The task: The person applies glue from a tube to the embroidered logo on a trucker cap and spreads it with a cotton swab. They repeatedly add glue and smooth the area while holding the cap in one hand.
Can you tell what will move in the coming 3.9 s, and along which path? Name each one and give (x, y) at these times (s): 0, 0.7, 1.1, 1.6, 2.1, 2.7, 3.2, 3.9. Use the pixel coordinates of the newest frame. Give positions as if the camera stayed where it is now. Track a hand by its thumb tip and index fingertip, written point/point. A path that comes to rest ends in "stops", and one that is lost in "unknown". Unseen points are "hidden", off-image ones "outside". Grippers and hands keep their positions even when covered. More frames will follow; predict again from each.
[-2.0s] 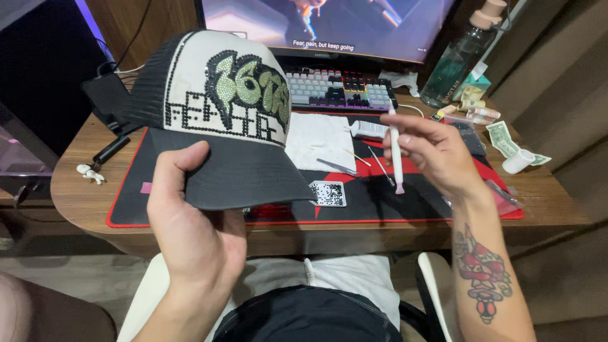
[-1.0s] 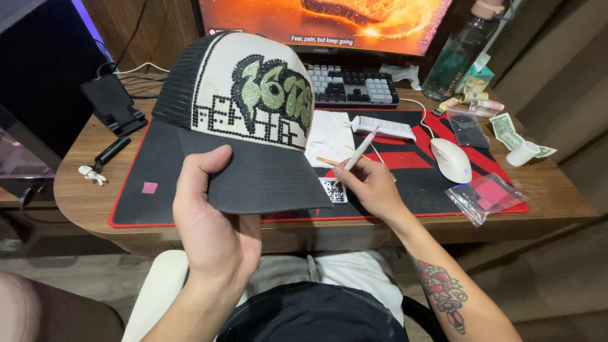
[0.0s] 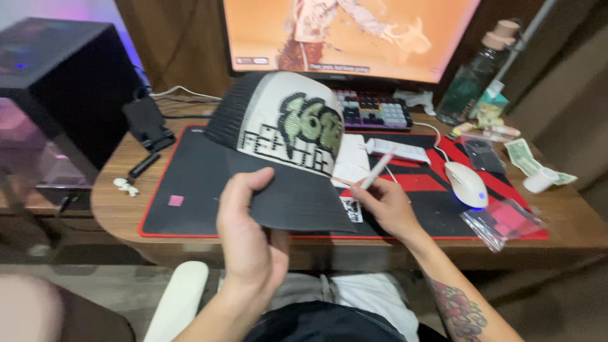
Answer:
black and white trucker cap: (283, 150) (315, 159) (333, 172) (340, 181) (346, 183) (318, 160) (235, 114) (247, 120)
white rhinestone picker pen with pink end: (376, 171) (485, 123) (497, 151) (493, 158) (502, 158) (469, 139) (491, 128) (525, 128)
left hand: (262, 176)/(257, 184) (296, 186)/(290, 182) (314, 199)/(310, 194) (319, 203)/(313, 197) (320, 199)/(318, 195) (299, 176)/(287, 173) (198, 136)/(200, 121) (214, 144)/(221, 124)
right hand: (353, 190)/(352, 194) (442, 124)/(430, 135) (447, 153)/(434, 164) (445, 161)/(433, 168) (452, 159)/(439, 171) (436, 134)/(423, 141) (506, 117)/(494, 123) (512, 118)/(502, 128)

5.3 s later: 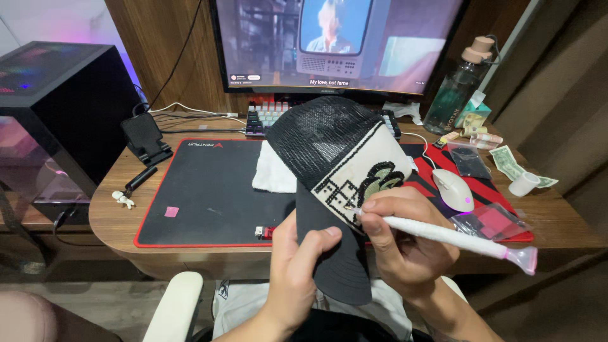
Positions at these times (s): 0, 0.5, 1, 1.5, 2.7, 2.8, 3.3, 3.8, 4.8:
black and white trucker cap: (337, 190) (336, 190) (344, 200) (335, 193) (333, 192) (332, 191) (333, 178) (300, 131) (299, 138)
white rhinestone picker pen with pink end: (448, 237) (463, 237) (476, 215) (450, 235) (443, 237) (449, 235) (469, 200) (442, 175) (437, 161)
left hand: (333, 228)/(337, 227) (333, 232)/(334, 232) (321, 223)/(322, 227) (328, 231)/(330, 228) (330, 231)/(331, 226) (328, 231)/(331, 224) (324, 215)/(323, 199) (310, 163)/(301, 152) (308, 171)/(299, 162)
right hand: (371, 211)/(371, 208) (391, 215)/(390, 215) (403, 200)/(399, 205) (374, 211)/(374, 212) (369, 212)/(369, 211) (374, 211)/(374, 210) (405, 189)/(400, 195) (398, 164)/(391, 168) (407, 156)/(395, 159)

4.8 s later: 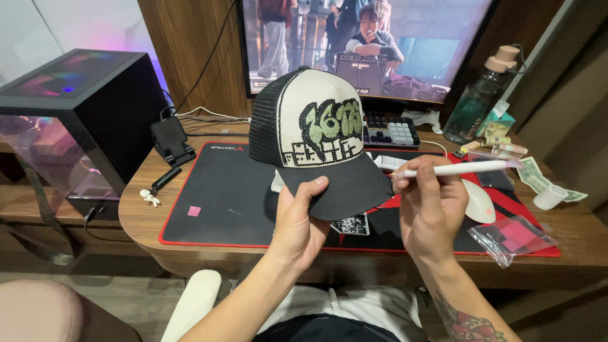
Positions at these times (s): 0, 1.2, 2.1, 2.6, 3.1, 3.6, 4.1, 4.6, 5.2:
black and white trucker cap: (318, 143) (339, 130) (324, 137) (324, 132) (323, 131) (322, 131) (319, 131) (297, 124) (282, 118)
white rhinestone picker pen with pink end: (456, 168) (455, 164) (434, 169) (435, 168) (442, 164) (438, 162) (428, 161) (410, 159) (395, 203)
left hand: (326, 175)/(317, 166) (326, 177)/(330, 152) (362, 235)/(345, 182) (350, 225)/(335, 175) (339, 220)/(328, 166) (342, 217)/(331, 165) (349, 220)/(337, 171) (332, 201)/(316, 154) (312, 182)/(290, 135)
right hand: (425, 163)/(413, 166) (444, 161)/(425, 163) (424, 168)/(405, 172) (426, 167)/(406, 172) (426, 162)/(407, 169) (420, 159)/(403, 165) (413, 155)/(397, 161) (397, 156)/(385, 162) (401, 187)/(391, 178)

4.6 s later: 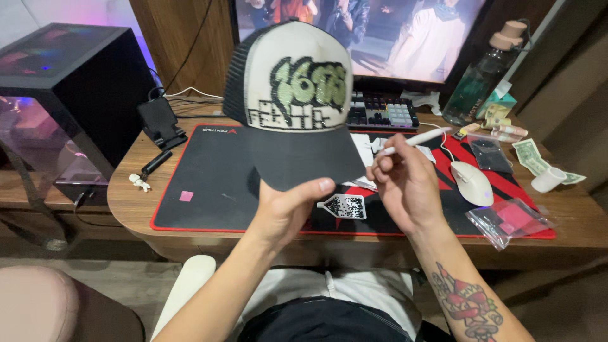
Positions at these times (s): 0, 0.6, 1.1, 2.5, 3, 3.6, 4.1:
black and white trucker cap: (293, 105) (277, 98) (281, 101) (306, 114) (320, 122) (343, 139) (346, 142)
white rhinestone picker pen with pink end: (410, 142) (393, 187) (407, 194) (406, 197) (406, 197) hidden hidden
B-7000 glue tube: (389, 146) (389, 146) (389, 146) (452, 123) (541, 135) (510, 167) (518, 214)
left hand: (330, 186)/(313, 137) (309, 166)/(286, 116) (311, 168)/(291, 119) (345, 198)/(333, 153) (357, 213)/(348, 170) (384, 242)/(377, 191) (397, 249)/(390, 190)
right hand: (398, 138)/(385, 145) (401, 171)/(390, 161) (421, 182)/(411, 177) (472, 123)/(465, 126) (494, 134)/(558, 63) (468, 174)/(443, 149) (423, 187)/(431, 155)

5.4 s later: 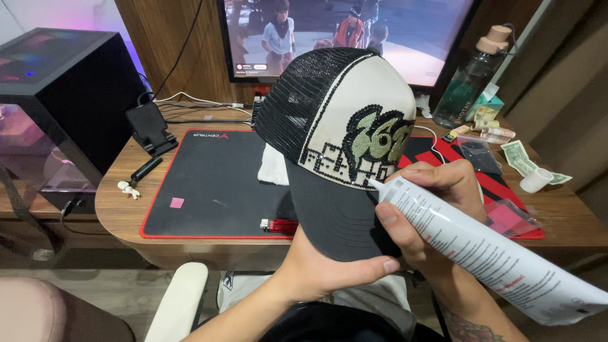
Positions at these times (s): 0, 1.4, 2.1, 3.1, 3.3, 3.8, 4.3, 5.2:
B-7000 glue tube: (486, 251) (486, 249) (484, 249) (506, 249) (514, 240) (485, 244) (487, 249) (484, 252)
right hand: (382, 204)/(417, 184) (381, 202)/(413, 182) (380, 203)/(412, 182) (426, 207)/(456, 180) (438, 201)/(461, 175) (383, 203)/(409, 179) (383, 205)/(411, 179) (379, 208)/(408, 183)

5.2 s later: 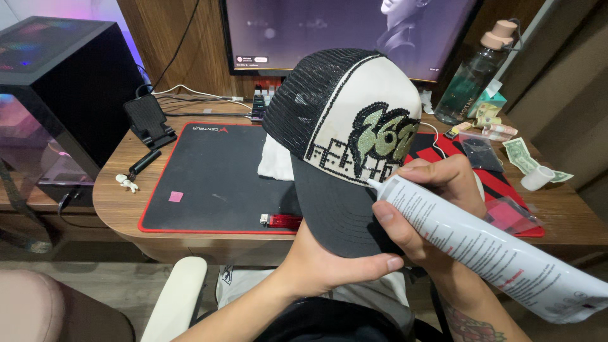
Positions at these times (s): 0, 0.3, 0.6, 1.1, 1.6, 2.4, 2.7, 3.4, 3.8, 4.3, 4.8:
black and white trucker cap: (342, 150) (342, 150) (342, 150) (342, 150) (343, 149) (342, 150) (343, 150) (260, 100) (255, 102) (255, 100) (283, 115)
B-7000 glue tube: (487, 249) (488, 249) (491, 249) (493, 249) (489, 248) (492, 250) (504, 254) (455, 136) (425, 130) (412, 127) (389, 165)
left hand: (395, 259)/(384, 186) (395, 261)/(384, 189) (394, 262)/(385, 189) (395, 260)/(385, 188) (395, 260)/(384, 187) (394, 259)/(383, 182) (393, 258)/(380, 187) (314, 173)/(278, 121) (312, 169)/(277, 122) (312, 169)/(265, 122) (352, 201)/(333, 160)
right hand: (381, 204)/(412, 179) (381, 204)/(411, 179) (387, 202)/(418, 181) (392, 201)/(425, 180) (384, 201)/(414, 180) (388, 200)/(421, 180) (407, 201)/(441, 177) (407, 109)/(403, 127) (398, 136)/(426, 97) (395, 119)/(420, 86) (370, 182)/(368, 149)

